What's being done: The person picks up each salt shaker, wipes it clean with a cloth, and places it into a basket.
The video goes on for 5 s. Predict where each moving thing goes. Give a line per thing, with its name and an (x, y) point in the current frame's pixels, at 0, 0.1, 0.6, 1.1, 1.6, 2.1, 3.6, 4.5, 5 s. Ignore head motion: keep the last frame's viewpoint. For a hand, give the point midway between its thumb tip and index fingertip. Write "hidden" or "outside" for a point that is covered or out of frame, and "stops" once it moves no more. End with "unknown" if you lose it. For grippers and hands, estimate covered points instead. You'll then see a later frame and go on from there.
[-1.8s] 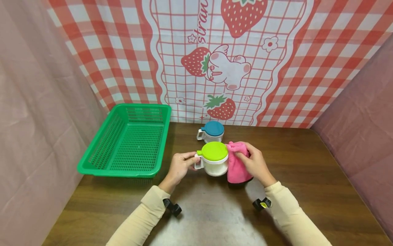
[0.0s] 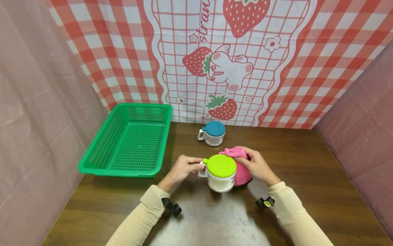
salt shaker with lime green lid: (221, 173) (220, 172) (216, 165) (214, 162) (216, 165) (217, 169) (224, 182) (218, 171) (214, 163)
pink cloth: (240, 166) (241, 167) (242, 170) (240, 173) (241, 172) (241, 171) (233, 161) (242, 172) (243, 170)
left hand: (209, 164) (208, 163) (204, 158) (203, 157) (204, 159) (205, 162) (212, 169) (206, 162) (203, 158)
right hand: (236, 154) (237, 154) (241, 156) (239, 158) (239, 158) (239, 157) (230, 160) (240, 158) (242, 158)

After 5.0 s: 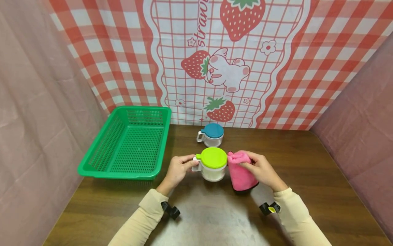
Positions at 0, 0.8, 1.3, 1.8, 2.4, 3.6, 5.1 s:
salt shaker with lime green lid: (213, 164) (212, 163) (214, 164) (213, 164) (214, 165) (217, 174) (221, 170)
pink cloth: (241, 171) (243, 163) (244, 157) (243, 152) (244, 154) (245, 156) (245, 162)
left hand: (202, 159) (202, 158) (203, 159) (205, 159) (206, 160) (210, 164) (211, 164)
right hand: (240, 159) (242, 152) (241, 149) (232, 154) (231, 156) (220, 159) (232, 148)

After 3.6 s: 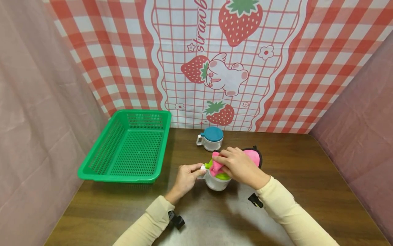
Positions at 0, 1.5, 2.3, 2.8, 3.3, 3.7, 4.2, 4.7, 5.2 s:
pink cloth: (244, 159) (244, 165) (245, 167) (244, 170) (242, 170) (239, 170) (238, 170) (238, 172) (239, 174)
right hand: (219, 162) (232, 151) (233, 156) (229, 161) (226, 162) (222, 162) (220, 164) (222, 162) (222, 161)

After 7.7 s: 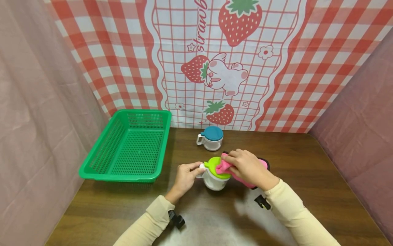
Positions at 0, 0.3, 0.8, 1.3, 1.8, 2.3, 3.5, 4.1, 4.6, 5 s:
salt shaker with lime green lid: (216, 174) (214, 172) (212, 167) (211, 165) (211, 162) (210, 160) (204, 149) (193, 135) (177, 120) (166, 116)
pink cloth: (241, 172) (238, 174) (236, 175) (239, 174) (242, 174) (243, 176) (249, 178) (250, 178) (252, 178) (254, 179)
left hand: (208, 165) (207, 164) (204, 161) (202, 160) (201, 159) (199, 157) (192, 146) (182, 131) (167, 118) (157, 115)
right hand: (226, 163) (225, 165) (227, 163) (232, 161) (237, 159) (238, 160) (243, 162) (245, 161) (247, 162) (248, 162)

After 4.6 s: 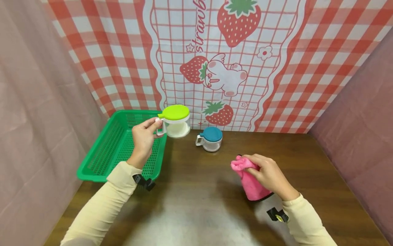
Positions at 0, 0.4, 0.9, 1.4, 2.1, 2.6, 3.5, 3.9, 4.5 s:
salt shaker with lime green lid: (176, 121) (164, 117) (153, 115) (144, 116) (136, 120) (135, 125) (135, 129) stops
left hand: (166, 119) (155, 115) (145, 114) (137, 114) (131, 119) (130, 124) (130, 132) (127, 136) (124, 133)

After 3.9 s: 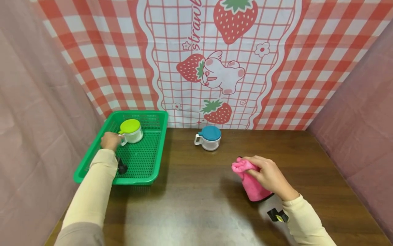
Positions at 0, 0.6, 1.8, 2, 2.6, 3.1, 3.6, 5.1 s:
left hand: (125, 136) (121, 134) (148, 115) (153, 114) (165, 112) (174, 114) (184, 119) (197, 128)

